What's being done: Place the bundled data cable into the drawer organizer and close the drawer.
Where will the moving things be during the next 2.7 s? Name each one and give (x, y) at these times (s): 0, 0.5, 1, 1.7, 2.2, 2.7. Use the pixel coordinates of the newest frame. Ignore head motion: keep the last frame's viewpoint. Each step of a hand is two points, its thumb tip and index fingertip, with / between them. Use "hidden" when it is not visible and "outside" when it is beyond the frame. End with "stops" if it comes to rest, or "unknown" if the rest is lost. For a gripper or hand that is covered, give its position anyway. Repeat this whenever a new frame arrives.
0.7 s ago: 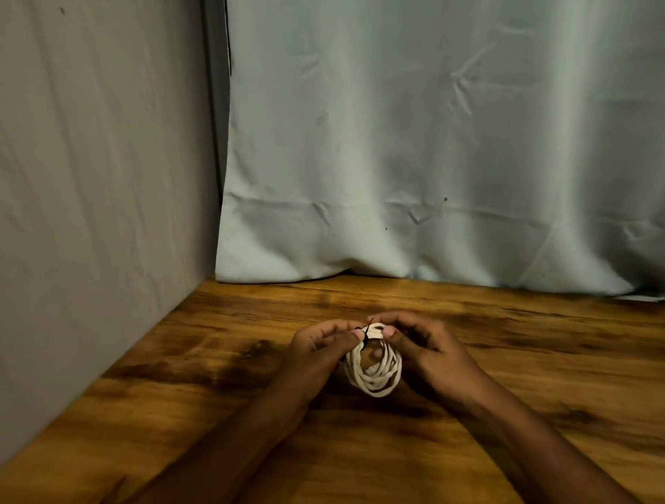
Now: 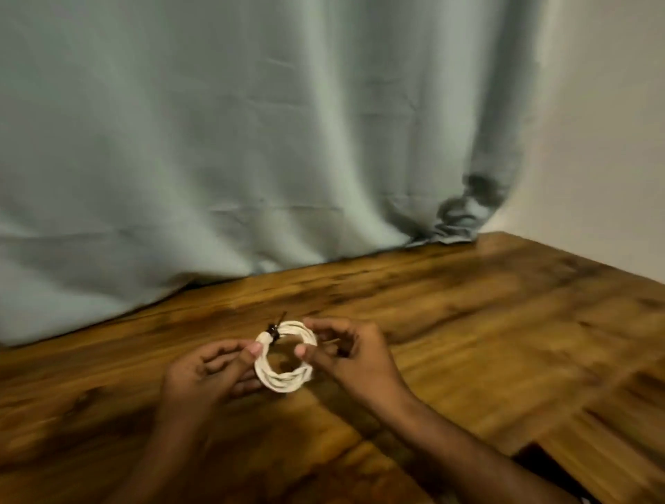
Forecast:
coiled white data cable with black zip tie: (285, 356) outside outside outside stops
wooden desk drawer: (613, 436) (613, 436) (613, 436) (613, 436) outside outside
left hand: (261, 354)/(257, 349) outside outside outside unknown
right hand: (298, 350)/(299, 325) outside outside unknown

